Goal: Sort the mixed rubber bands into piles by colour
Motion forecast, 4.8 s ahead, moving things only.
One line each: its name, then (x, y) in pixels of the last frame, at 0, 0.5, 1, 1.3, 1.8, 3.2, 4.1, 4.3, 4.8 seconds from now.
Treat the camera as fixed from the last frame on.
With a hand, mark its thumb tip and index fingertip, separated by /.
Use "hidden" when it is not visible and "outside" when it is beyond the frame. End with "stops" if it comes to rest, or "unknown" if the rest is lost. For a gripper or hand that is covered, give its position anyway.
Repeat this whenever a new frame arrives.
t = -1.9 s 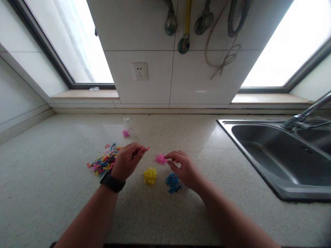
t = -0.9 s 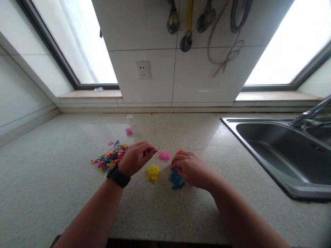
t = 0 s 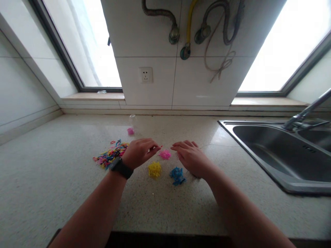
red rubber band: (161, 147) (164, 149) (163, 150) (162, 150) (164, 152) (186, 152) hidden hidden hidden
left hand: (160, 149)/(158, 150) (163, 152)/(160, 152) (162, 152)/(159, 152) (160, 151)/(159, 150) (163, 153)/(163, 151) (185, 153)/(185, 152) (147, 195)/(155, 193) (151, 209)/(159, 200) outside/(167, 221)
right hand: (179, 154)/(170, 149) (182, 148)/(176, 146) (182, 146)/(176, 146) (185, 145)/(179, 145) (188, 141)/(183, 142) (195, 138)/(190, 136) (196, 138)/(191, 136) (196, 138)/(192, 136) (172, 144)/(167, 142)

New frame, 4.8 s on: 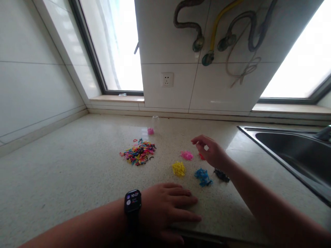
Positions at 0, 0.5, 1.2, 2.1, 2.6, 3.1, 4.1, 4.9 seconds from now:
red rubber band: hidden hidden hidden hidden hidden (146, 145) (180, 139) (214, 139)
left hand: (184, 246)/(202, 220) (183, 242)/(200, 219) (182, 240)/(198, 219) (182, 240)/(201, 218) (181, 238)/(200, 218) (181, 238)/(200, 218) (184, 242)/(201, 219) (183, 242)/(205, 222)
right hand: (198, 145)/(193, 143) (155, 159)/(148, 157) (150, 158)/(146, 155) (157, 150)/(154, 149) (150, 151)/(149, 150) (146, 149)/(148, 150) (189, 136)/(182, 139) (218, 140)/(220, 139)

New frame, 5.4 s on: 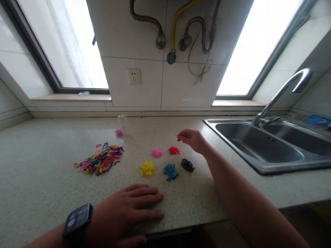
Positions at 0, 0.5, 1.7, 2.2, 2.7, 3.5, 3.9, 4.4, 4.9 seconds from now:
red rubber band: (178, 140) (176, 147) hidden hidden hidden hidden hidden hidden hidden
light pink rubber band: hidden hidden hidden hidden hidden (117, 151) (123, 157) (140, 172) (140, 172)
left hand: (142, 247)/(167, 217) (142, 247)/(166, 217) (118, 156)/(119, 153) (118, 155)/(116, 155) (117, 155)/(117, 153) (117, 155)/(117, 153) (123, 156)/(123, 156) (140, 175)/(140, 177) (139, 173)/(140, 175)
right hand: (178, 137)/(178, 138) (177, 147)/(176, 148) (178, 138)/(179, 141) stops

